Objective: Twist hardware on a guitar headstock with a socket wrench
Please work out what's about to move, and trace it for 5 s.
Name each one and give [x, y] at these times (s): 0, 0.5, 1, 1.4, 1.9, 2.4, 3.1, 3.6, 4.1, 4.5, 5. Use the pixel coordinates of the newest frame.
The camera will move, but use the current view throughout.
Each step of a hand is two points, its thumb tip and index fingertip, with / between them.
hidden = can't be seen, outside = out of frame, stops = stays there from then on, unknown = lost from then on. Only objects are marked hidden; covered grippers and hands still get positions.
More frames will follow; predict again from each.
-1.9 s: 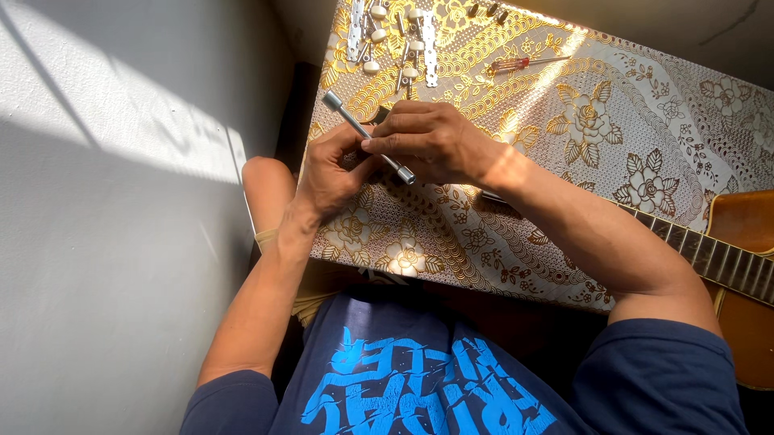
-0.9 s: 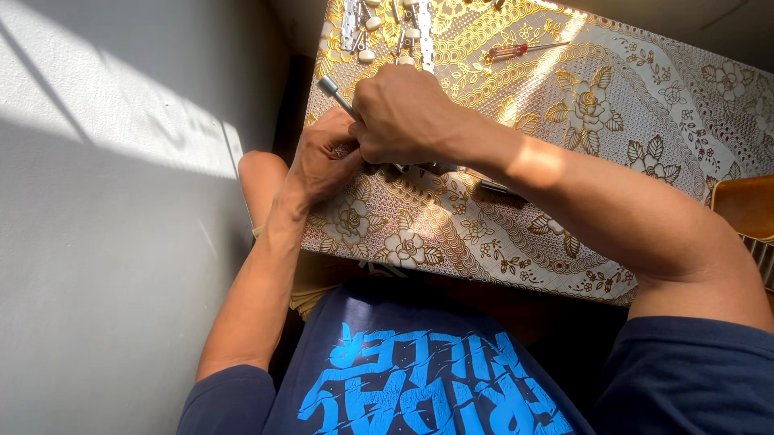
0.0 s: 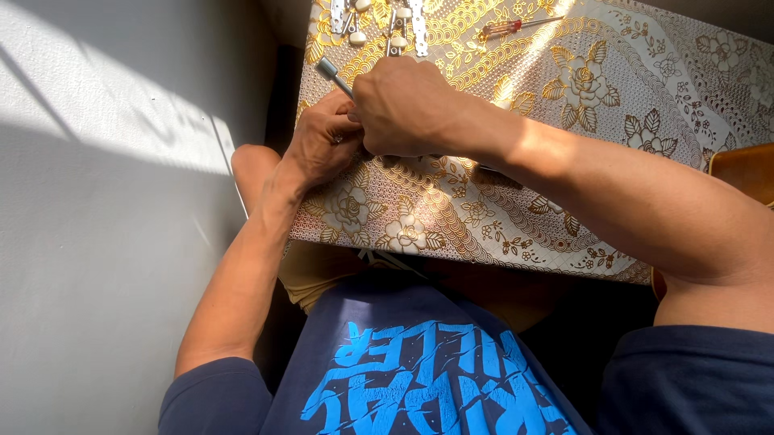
silver Y-shaped socket wrench: [343, 86] [342, 89] [344, 89] [333, 103] [339, 99] [331, 133] [330, 125] [338, 136] [327, 124] [330, 133] [327, 137]
left hand: [363, 125]/[375, 132] [365, 124]/[369, 135] [368, 126]/[377, 131] [367, 126]/[378, 130] [363, 131]/[373, 136] [362, 123]/[354, 136] [363, 125]/[360, 131] [358, 124]/[353, 139] [361, 128]/[356, 137] stops
right hand: [376, 121]/[387, 126] [374, 129]/[384, 133] [386, 132]/[390, 129] [374, 125]/[384, 119] [364, 126]/[368, 137] [362, 122]/[389, 130] [365, 117]/[387, 124] [369, 119]/[391, 123] [368, 134]/[377, 127] [362, 127]/[359, 103] [356, 122]/[355, 112]

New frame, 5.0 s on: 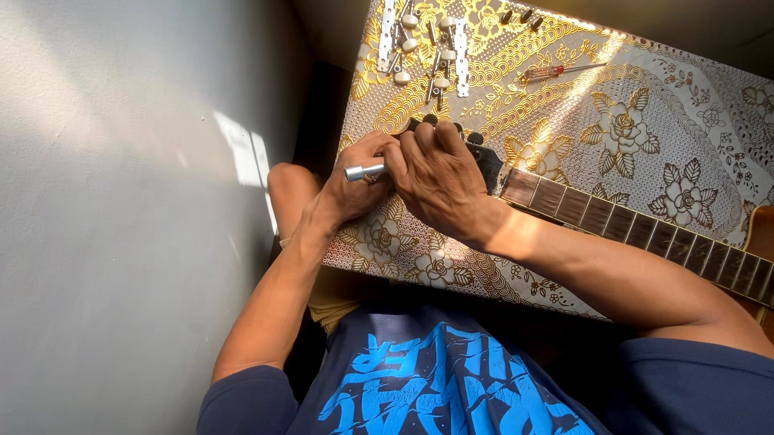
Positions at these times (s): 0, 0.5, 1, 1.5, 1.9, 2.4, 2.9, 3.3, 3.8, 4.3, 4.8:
silver Y-shaped socket wrench: [373, 170] [374, 176] [377, 174] [379, 178] [379, 179] [391, 188] [408, 159] [413, 136] [404, 133] [402, 119] [390, 128]
left hand: [397, 164]/[402, 167] [398, 161]/[392, 175] [398, 166]/[405, 169] [402, 164]/[399, 180] [407, 167]/[401, 179] [415, 174]/[411, 172] [408, 178]/[401, 178] [404, 180]/[400, 169] [409, 174]/[389, 179] [408, 166]/[405, 177] [411, 167]/[421, 164]
right hand: [403, 160]/[403, 150] [407, 162]/[402, 156] [403, 163]/[403, 158] [400, 177]/[412, 171] [402, 171]/[412, 165] [423, 166]/[411, 170] [400, 230]/[391, 215] [346, 205]/[383, 208] [372, 225]/[419, 219] [406, 176]/[401, 134] [423, 180]/[393, 147]

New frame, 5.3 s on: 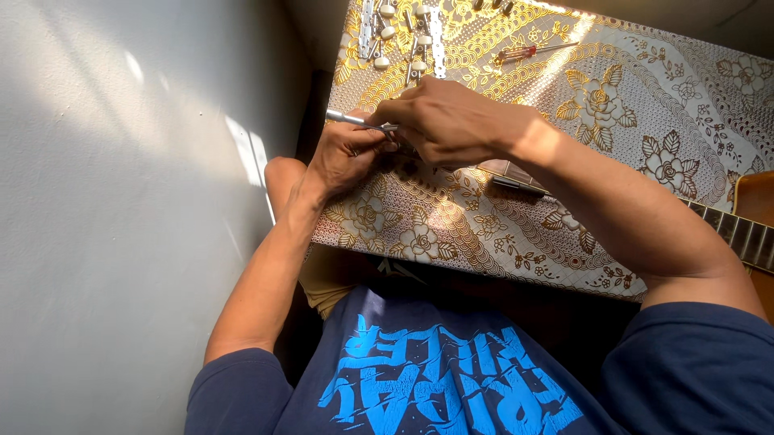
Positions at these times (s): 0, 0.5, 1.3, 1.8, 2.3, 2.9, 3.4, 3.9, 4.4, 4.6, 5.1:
right hand: [414, 133]/[392, 139] [387, 116]/[387, 120] [384, 131]/[388, 128] [378, 133]/[393, 132] [384, 134]/[386, 132] [381, 133]/[384, 130] [379, 135]/[387, 133] stops

